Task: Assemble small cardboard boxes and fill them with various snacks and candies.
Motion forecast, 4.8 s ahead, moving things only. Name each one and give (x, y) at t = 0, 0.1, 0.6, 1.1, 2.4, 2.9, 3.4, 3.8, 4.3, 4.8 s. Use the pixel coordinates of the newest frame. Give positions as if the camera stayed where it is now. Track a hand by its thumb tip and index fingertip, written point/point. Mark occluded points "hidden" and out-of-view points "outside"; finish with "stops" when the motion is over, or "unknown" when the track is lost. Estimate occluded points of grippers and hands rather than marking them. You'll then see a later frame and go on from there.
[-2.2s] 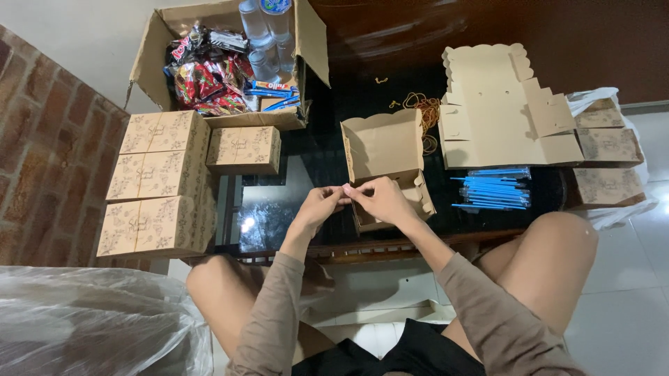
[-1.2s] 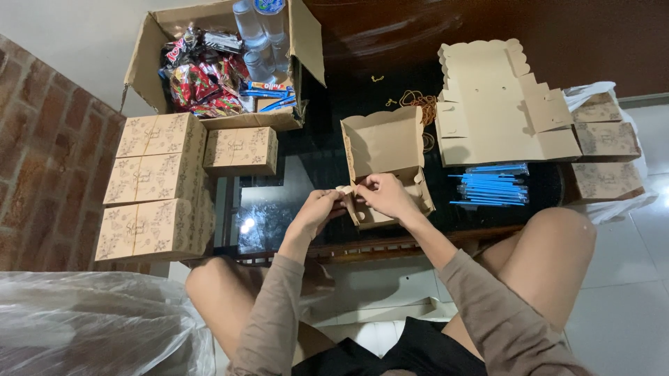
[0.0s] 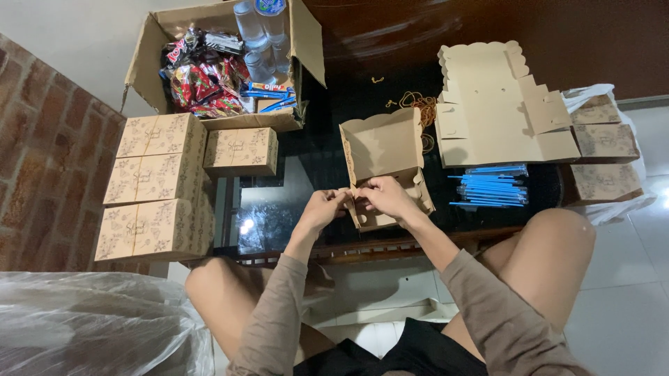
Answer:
small brown cardboard box with scalloped lid: (385, 169) (386, 169) (386, 170) (385, 169) (382, 170) (384, 178) (383, 191) (384, 193) (386, 198) (388, 199)
left hand: (351, 191)/(350, 198) (351, 194)/(351, 201) (353, 195)/(352, 198) (348, 189)/(350, 197) (354, 190)/(351, 186) (346, 180)/(343, 162) (348, 174)/(350, 167) (351, 175)/(351, 169) (348, 175)/(348, 167) (348, 186)/(350, 182)
right hand: (359, 194)/(358, 193) (358, 193)/(359, 194) (359, 194)/(361, 197) (354, 191)/(356, 193) (363, 192)/(363, 192) (439, 133)/(440, 127) (340, 171)/(353, 128) (354, 162)/(355, 156) (358, 176)/(356, 172) (359, 173)/(360, 169)

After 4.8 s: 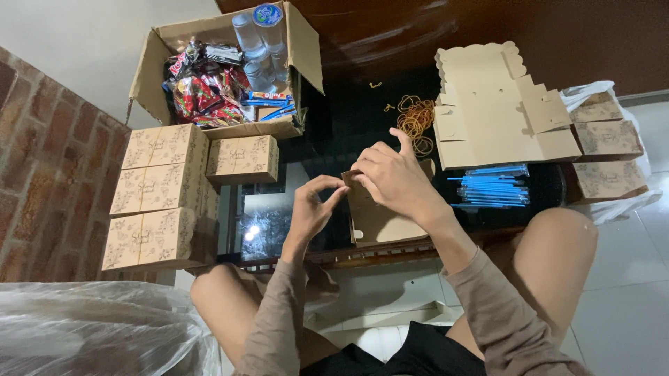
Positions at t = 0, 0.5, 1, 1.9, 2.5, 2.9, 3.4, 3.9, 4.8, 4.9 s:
small brown cardboard box with scalloped lid: (387, 203) (388, 202) (389, 202) (401, 203) (392, 195) (387, 197) (373, 190) (373, 193) (385, 190) (385, 189)
left hand: (347, 190)/(349, 186) (346, 178)/(347, 173) (346, 178)/(347, 172) (411, 180)/(412, 158) (416, 160)/(417, 155) (416, 157)/(414, 154) (416, 172)/(418, 176) (413, 157)/(409, 166) (356, 161)/(358, 151) (344, 161)/(349, 152)
right hand: (358, 178)/(359, 173) (360, 177)/(363, 173) (404, 143)/(395, 139) (426, 171)/(417, 166) (417, 170)/(417, 169) (420, 187)/(418, 188) (416, 184)/(411, 180) (409, 175)/(407, 178) (401, 156)/(398, 144) (404, 153)/(399, 137)

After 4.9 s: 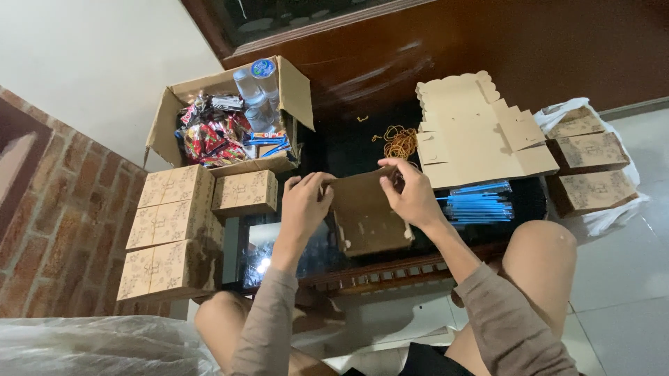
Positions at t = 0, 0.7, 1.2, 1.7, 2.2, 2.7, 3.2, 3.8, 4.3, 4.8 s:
small brown cardboard box with scalloped lid: (368, 211) (362, 207) (359, 217) (358, 225) (347, 227) (332, 234) (339, 231) (362, 214) (359, 221) (357, 223)
left hand: (330, 188)/(333, 180) (314, 208)/(322, 194) (319, 204)/(319, 196) (335, 212)/(336, 206) (338, 215)/(343, 210) (339, 216)/(346, 210) (334, 214)/(340, 209) (327, 208)/(327, 200) (317, 209)/(324, 198) (309, 204)/(307, 198)
right hand: (382, 178)/(376, 164) (390, 171)/(381, 179) (389, 186)/(380, 179) (370, 201)/(370, 198) (361, 212)/(364, 211) (362, 213)/(365, 214) (369, 204)/(369, 205) (391, 194)/(386, 176) (388, 190)/(380, 185) (381, 179)/(388, 176)

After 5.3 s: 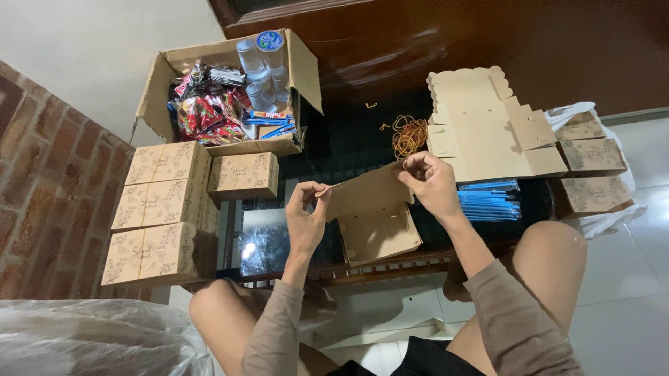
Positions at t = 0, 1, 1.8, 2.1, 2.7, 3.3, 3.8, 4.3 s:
small brown cardboard box with scalloped lid: (372, 211) (368, 213) (370, 214) (356, 209) (328, 213) (321, 216) stops
left hand: (327, 189)/(323, 189) (326, 192)/(319, 168) (331, 195)/(332, 181) (313, 194)/(308, 177) (343, 196)/(342, 191) (354, 200)/(354, 200) stops
right hand: (396, 174)/(403, 168) (394, 176)/(392, 150) (397, 179)/(392, 168) (389, 181)/(394, 167) (357, 205)/(364, 195) (359, 202)/(360, 197) stops

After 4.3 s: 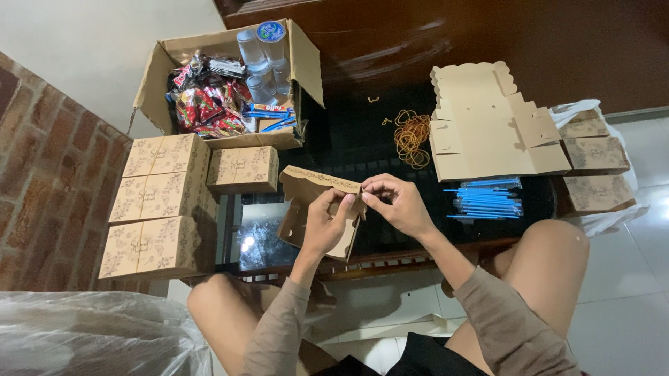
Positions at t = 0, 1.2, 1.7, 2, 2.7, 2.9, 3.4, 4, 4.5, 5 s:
small brown cardboard box with scalloped lid: (320, 211) (319, 212) (319, 213) (321, 215) (325, 219) (333, 219) (348, 217) (350, 217) (376, 200) (393, 192)
left hand: (354, 195)/(355, 199) (358, 202)/(357, 200) (360, 202)/(359, 198) (359, 200)/(360, 199) (366, 200)/(371, 196) (359, 200)/(363, 198) (341, 192)/(345, 192) (346, 193)/(347, 194) (338, 191)/(336, 186) (359, 199)/(356, 185)
right hand: (363, 197)/(364, 194) (361, 202)/(369, 196) (367, 196)/(371, 204) (366, 199)/(370, 207) (373, 195)/(366, 184) (382, 190)/(370, 186) (381, 189)/(370, 184) (382, 191)/(367, 189) (410, 168)/(412, 178) (353, 193)/(354, 193)

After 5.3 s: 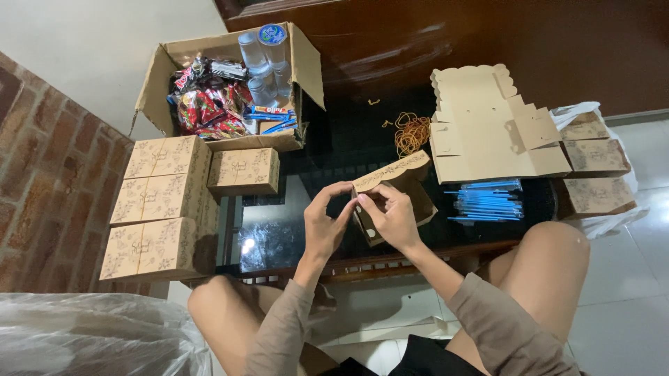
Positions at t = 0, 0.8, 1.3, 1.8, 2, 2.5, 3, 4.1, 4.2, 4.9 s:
small brown cardboard box with scalloped lid: (394, 196) (397, 195) (397, 196) (397, 195) (397, 196) (398, 196) (400, 197) (394, 181) stops
right hand: (356, 195)/(356, 196) (360, 190)/(355, 196) (360, 189)/(357, 195) (358, 193)/(357, 201) (359, 193)/(358, 197) (358, 192)/(356, 196) (354, 191)/(357, 198) (358, 195)/(357, 201) (359, 193)/(359, 199) (364, 221)/(382, 230)

